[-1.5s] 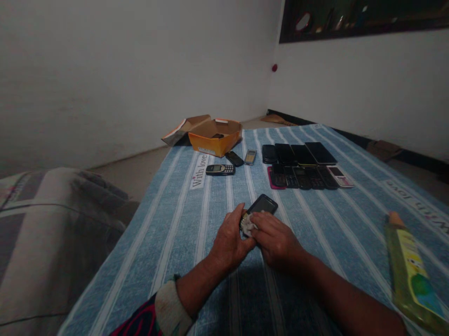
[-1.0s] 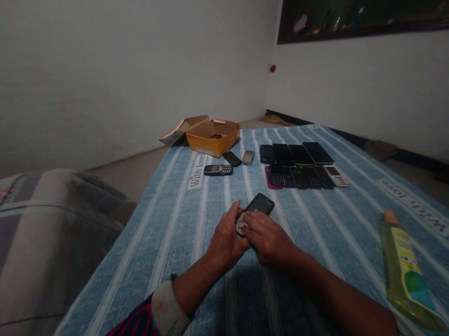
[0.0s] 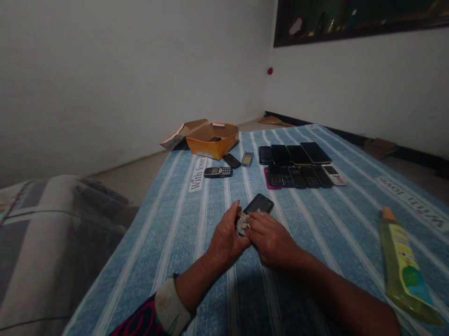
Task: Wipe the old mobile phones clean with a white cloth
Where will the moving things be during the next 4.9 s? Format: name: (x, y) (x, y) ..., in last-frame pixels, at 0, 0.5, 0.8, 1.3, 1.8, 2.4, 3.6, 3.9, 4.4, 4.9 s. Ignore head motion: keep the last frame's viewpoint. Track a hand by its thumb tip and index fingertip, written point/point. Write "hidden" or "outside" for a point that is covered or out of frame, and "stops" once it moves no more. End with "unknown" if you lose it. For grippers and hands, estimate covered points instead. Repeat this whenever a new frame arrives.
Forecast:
small crumpled white cloth: (243, 224) (250, 220) (240, 218) (246, 216) (246, 216) (245, 216) (243, 216) (241, 218) (241, 216) (245, 210)
left hand: (251, 233)/(239, 202) (250, 231)/(239, 201) (248, 229)/(240, 201) (249, 230)/(242, 203) (249, 229)/(244, 206) (250, 229)/(245, 208) stops
right hand: (253, 237)/(239, 230) (257, 235)/(243, 229) (250, 233)/(237, 226) (254, 231)/(242, 223) (252, 229)/(242, 222) (252, 229)/(241, 224) (250, 229)/(239, 225) (247, 230)/(237, 228) (247, 229)/(239, 227) (251, 227)/(239, 223)

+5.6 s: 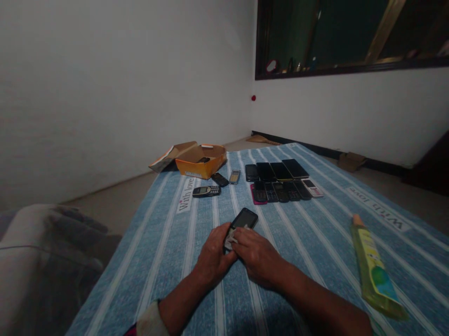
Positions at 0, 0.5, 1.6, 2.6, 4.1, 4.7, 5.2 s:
small crumpled white cloth: (231, 238) (231, 236) (232, 234) (233, 235) (237, 230) (243, 219) (239, 226)
right hand: (240, 253)/(228, 248) (236, 251)/(224, 249) (237, 249)/(228, 248) (239, 250)/(228, 249) (244, 244)/(231, 235) (250, 231)/(238, 224) (248, 241)/(234, 232)

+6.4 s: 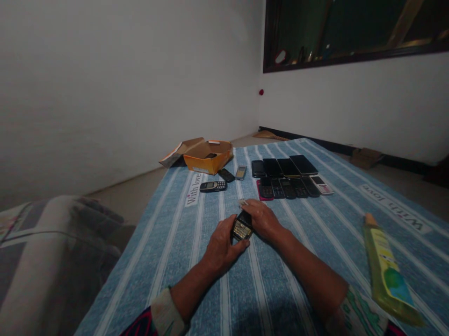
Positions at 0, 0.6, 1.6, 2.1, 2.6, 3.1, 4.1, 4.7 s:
small crumpled white cloth: (243, 203) (254, 206) (257, 206) (254, 217) (246, 228) (249, 202) (244, 211) (254, 203)
left hand: (245, 241)/(239, 215) (246, 241)/(243, 220) (248, 240)/(243, 218) (248, 236)/(244, 219) (242, 238)/(243, 218) (247, 241)/(240, 217) (246, 239)/(248, 219) (246, 237)/(246, 219)
right hand: (246, 212)/(239, 211) (260, 217)/(249, 209) (259, 221)/(252, 209) (254, 230)/(248, 217) (244, 242)/(239, 239) (254, 208)/(245, 200) (251, 208)/(242, 213) (261, 204)/(252, 201)

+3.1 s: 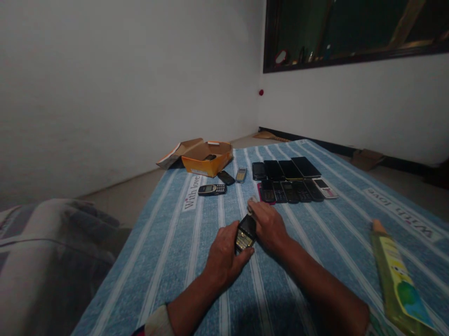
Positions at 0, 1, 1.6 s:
small crumpled white cloth: (250, 207) (245, 217) (255, 208)
left hand: (248, 249)/(241, 223) (248, 248)/(250, 226) (247, 246)/(247, 226)
right hand: (255, 214)/(246, 205) (252, 213)/(243, 218) (263, 209)/(253, 205)

